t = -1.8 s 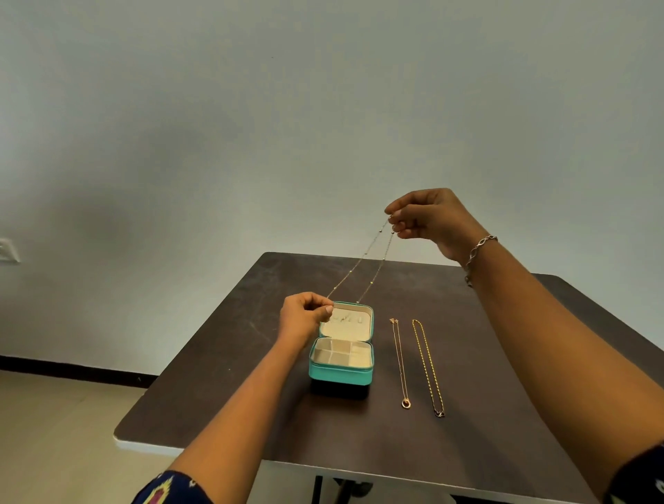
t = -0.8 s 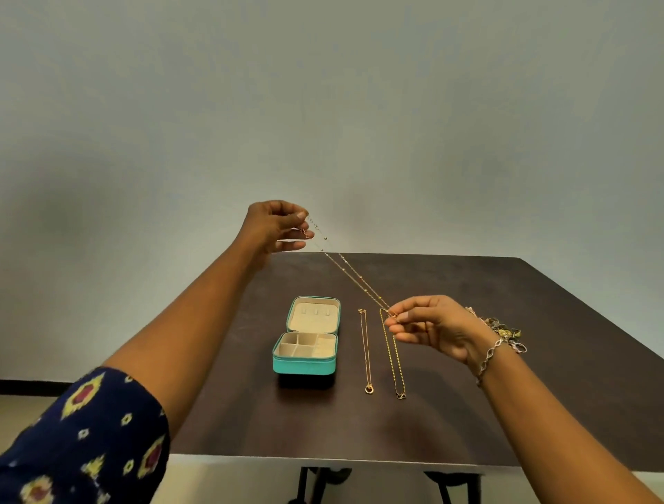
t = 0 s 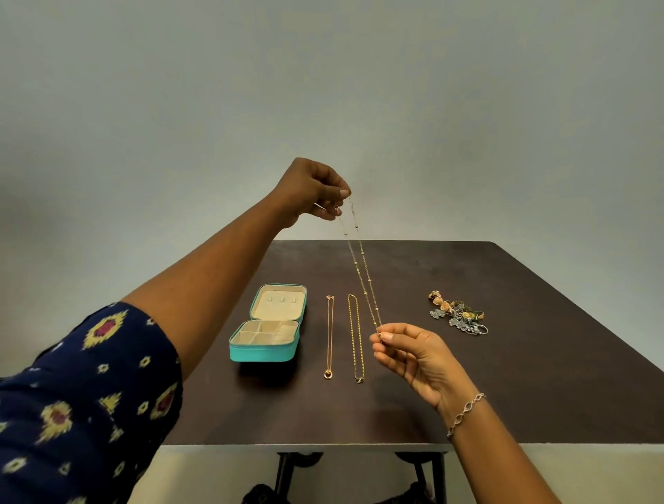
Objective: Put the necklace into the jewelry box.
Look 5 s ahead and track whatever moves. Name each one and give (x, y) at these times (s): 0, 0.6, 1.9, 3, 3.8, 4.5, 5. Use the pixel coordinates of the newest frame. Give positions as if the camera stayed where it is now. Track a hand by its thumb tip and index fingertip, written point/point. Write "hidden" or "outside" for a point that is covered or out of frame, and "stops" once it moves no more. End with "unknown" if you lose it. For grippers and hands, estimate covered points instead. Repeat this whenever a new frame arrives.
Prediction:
gold beaded necklace with pearl pendant: (361, 265) (378, 311) (377, 347) (380, 339) stops
left hand: (344, 194)/(347, 195) (369, 246)/(369, 247) (377, 303)/(376, 299) (328, 274)/(326, 276) (330, 283)/(329, 283) (350, 287)/(351, 284) (348, 287)/(350, 290)
right hand: (379, 338)/(375, 332) (393, 370)/(395, 366) (384, 376)/(383, 354) (388, 369)/(385, 372) (358, 377)/(357, 372) (356, 383)/(360, 380) (355, 385)/(362, 376)

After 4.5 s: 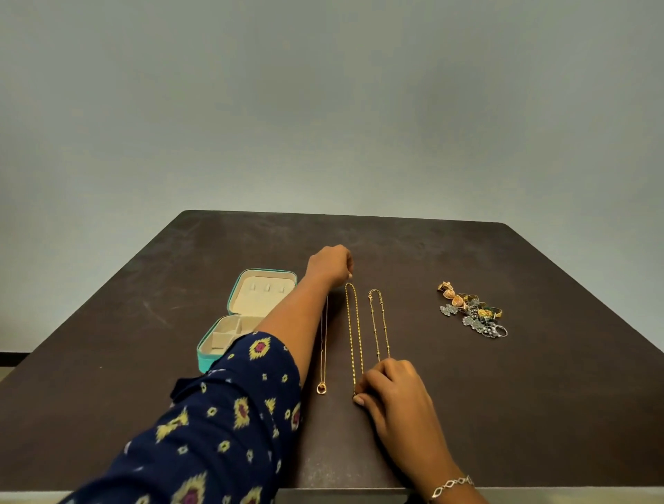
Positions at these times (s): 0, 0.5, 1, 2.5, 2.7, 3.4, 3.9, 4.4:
gold twisted chain necklace: (355, 338) (356, 337) (354, 333) (405, 341) (405, 345) (409, 344) (407, 326) (400, 337)
left hand: (348, 274)/(349, 271) (345, 274)/(347, 277) (346, 265)/(350, 272) (383, 283)/(396, 282) (389, 289)/(398, 289) (417, 306)/(416, 293) (383, 281)/(388, 277) (359, 321)/(362, 319)
right hand: (354, 399)/(360, 397) (353, 401)/(363, 393) (352, 405)/(357, 399) (405, 340)/(404, 289) (406, 343)/(405, 292) (413, 345)/(405, 308) (413, 352)/(409, 326) (430, 333)/(433, 312)

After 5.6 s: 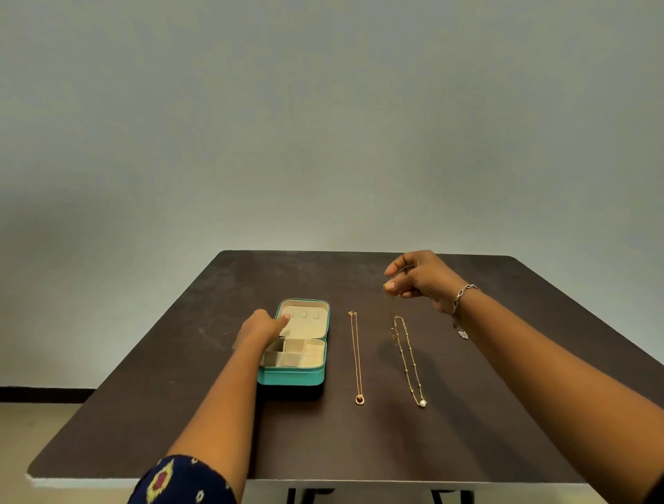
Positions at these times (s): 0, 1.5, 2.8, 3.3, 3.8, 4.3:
gold twisted chain necklace: (394, 317) (302, 319) stops
teal jewelry box: (297, 344) (294, 343) (289, 340) (285, 337) (287, 338) (293, 343)
left hand: (287, 315)/(269, 328) (280, 323)/(281, 317) (281, 323)/(283, 313) (277, 323)/(277, 307) (277, 323)/(274, 307) (275, 323)/(266, 309)
right hand: (390, 288)/(389, 276) (297, 292)/(294, 287) (302, 299)/(301, 292) (304, 284)/(300, 280) (316, 289)/(309, 277) (369, 377)/(361, 377)

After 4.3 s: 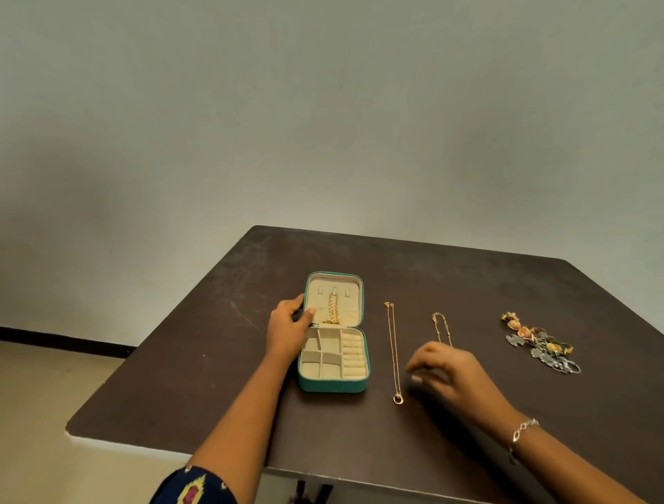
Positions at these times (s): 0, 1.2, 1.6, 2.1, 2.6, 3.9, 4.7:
thin necklace with ring pendant: (393, 352) (393, 352) (393, 352) (393, 352) (399, 342) (428, 338) (474, 371)
left hand: (309, 307)/(300, 291) (357, 263)/(360, 256) (392, 284)/(395, 283) (389, 306)/(388, 299) (389, 299)/(385, 297) (380, 260)/(388, 262) (433, 292)/(446, 290)
right hand: (411, 378)/(403, 376) (401, 405)/(393, 401) (401, 402)/(397, 403) (399, 394)/(401, 397) (402, 388)/(403, 391) (457, 398)/(447, 397) (499, 364)/(485, 336)

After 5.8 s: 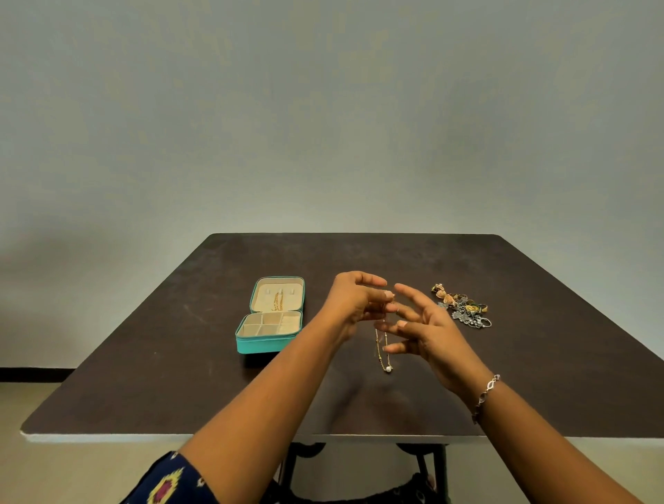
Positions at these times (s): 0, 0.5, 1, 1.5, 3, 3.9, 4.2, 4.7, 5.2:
thin necklace with ring pendant: (385, 319) (390, 304) (389, 306) (392, 314) (371, 278) (351, 281) (340, 284) (310, 287) (294, 295)
left hand: (390, 297)/(387, 284) (401, 291)/(402, 281) (380, 277)/(378, 264) (374, 300)/(381, 298) (336, 297)/(344, 296) (261, 298)/(255, 308) (255, 301)/(253, 303) (257, 294)/(260, 289) (255, 292)/(261, 290)
right hand: (394, 324)/(390, 284) (399, 326)/(391, 295) (405, 321)/(395, 296) (422, 303)/(414, 279) (359, 245)/(357, 254) (316, 241)/(315, 247) (305, 245)/(303, 248) (272, 244)/(271, 249) (257, 258)/(256, 260)

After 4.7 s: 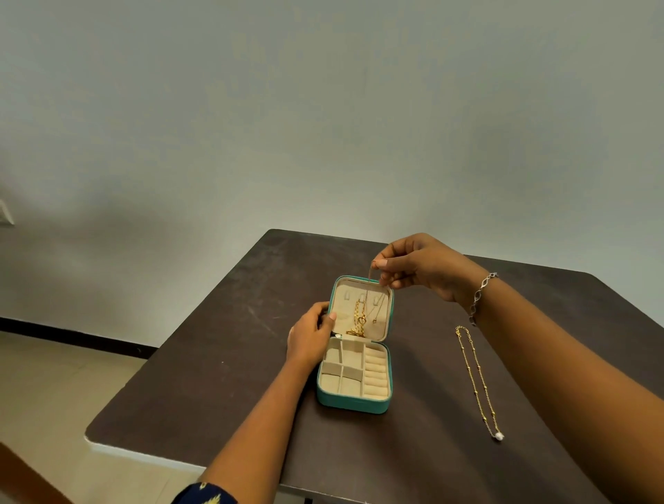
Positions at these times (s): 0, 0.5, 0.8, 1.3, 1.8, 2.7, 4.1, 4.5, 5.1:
thin necklace with ring pendant: (372, 303) (351, 308) (347, 316) (349, 317) (350, 316) (347, 316) (347, 316) (347, 316) hidden
teal jewelry box: (357, 345) (358, 346) (358, 347) (358, 347) (358, 348) (356, 342) (390, 352) stops
left hand: (333, 311)/(334, 305) (331, 309)/(337, 306) (331, 308)/(338, 306) (331, 308)/(338, 306) (331, 307)/(338, 304) (327, 307)/(335, 299) (375, 316)/(370, 312) (390, 300)/(373, 298) (457, 313)/(464, 315)
right hand: (373, 263)/(373, 269) (350, 274)/(348, 277) (344, 280)/(344, 285) (347, 290)/(350, 287) (347, 292)/(349, 283) (384, 324)/(375, 302) (506, 445)/(490, 426) (502, 446)/(488, 437) (505, 443)/(489, 440)

